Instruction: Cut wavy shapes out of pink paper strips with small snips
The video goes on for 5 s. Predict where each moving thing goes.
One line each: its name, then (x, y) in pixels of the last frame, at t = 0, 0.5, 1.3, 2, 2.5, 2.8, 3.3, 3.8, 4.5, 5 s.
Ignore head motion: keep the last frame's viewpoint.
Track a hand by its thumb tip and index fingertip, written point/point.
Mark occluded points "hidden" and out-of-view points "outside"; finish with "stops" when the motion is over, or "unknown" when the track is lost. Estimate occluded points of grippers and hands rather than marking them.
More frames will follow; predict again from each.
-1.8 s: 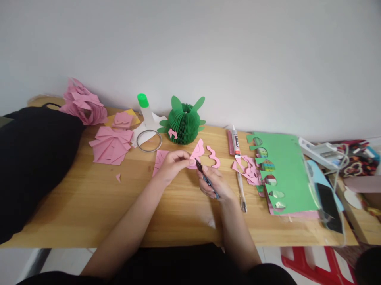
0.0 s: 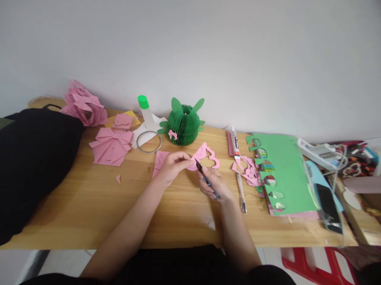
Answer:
left hand: (197, 162)/(190, 165) (197, 164)/(190, 166) (196, 163)/(191, 164) (192, 155)/(188, 157) (196, 160)/(193, 162) (200, 163)/(194, 165) stops

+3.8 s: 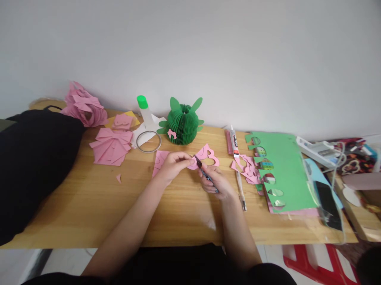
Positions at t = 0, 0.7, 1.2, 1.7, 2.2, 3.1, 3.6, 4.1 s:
small blue-handled snips: (206, 174) (206, 174) (205, 174) (206, 175) (214, 169) (212, 156) (263, 159) (209, 163)
right hand: (202, 163)/(201, 176) (202, 164)/(202, 176) (202, 165)/(202, 177) (202, 165)/(203, 177) (212, 155)/(205, 167) (204, 155)/(205, 150) (249, 157)/(248, 153) (197, 164)/(202, 169)

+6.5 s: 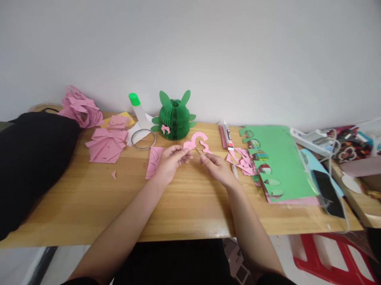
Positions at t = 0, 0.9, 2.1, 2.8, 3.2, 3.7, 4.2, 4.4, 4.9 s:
small blue-handled snips: (203, 156) (205, 166) stops
pink paper strip with scalloped edge: (196, 142) (201, 146) (201, 147) stops
left hand: (192, 149)/(187, 150) (198, 155)/(192, 159) stops

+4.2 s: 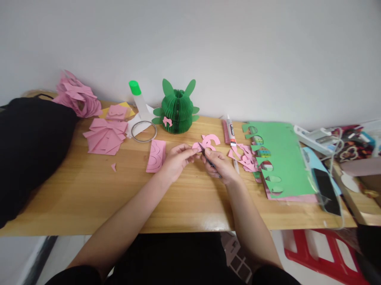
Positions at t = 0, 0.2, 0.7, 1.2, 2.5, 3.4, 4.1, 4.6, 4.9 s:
pink paper strip with scalloped edge: (206, 142) (206, 143) (206, 144) (206, 145) (206, 148) (204, 149) (195, 145) (189, 140) (193, 142)
left hand: (201, 150)/(195, 152) (200, 150)/(195, 152) (200, 149)/(194, 152) (200, 149)/(194, 152) (199, 149)/(193, 151) (199, 146)/(193, 149) (202, 150)/(199, 150) (194, 141)/(191, 147) (197, 145)/(195, 152)
right hand: (205, 149)/(205, 162) (204, 149)/(204, 162) (203, 149)/(205, 162) (203, 149)/(205, 162) (204, 149)/(205, 163) (202, 151)/(199, 156) (205, 148)/(205, 161) (210, 147)/(209, 163) (206, 150)/(207, 164)

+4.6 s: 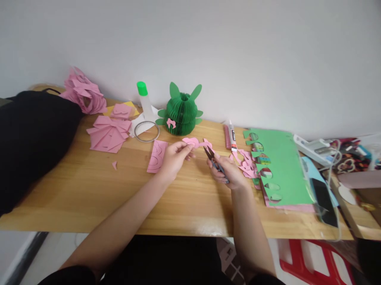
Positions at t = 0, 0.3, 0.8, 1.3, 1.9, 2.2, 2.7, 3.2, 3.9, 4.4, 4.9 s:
pink paper strip with scalloped edge: (191, 142) (195, 145) (198, 150) (199, 150) (200, 149) stops
left hand: (196, 144)/(193, 149) (199, 148)/(197, 155) (202, 153)/(199, 160) (202, 153)/(198, 160) (202, 153)/(199, 159) stops

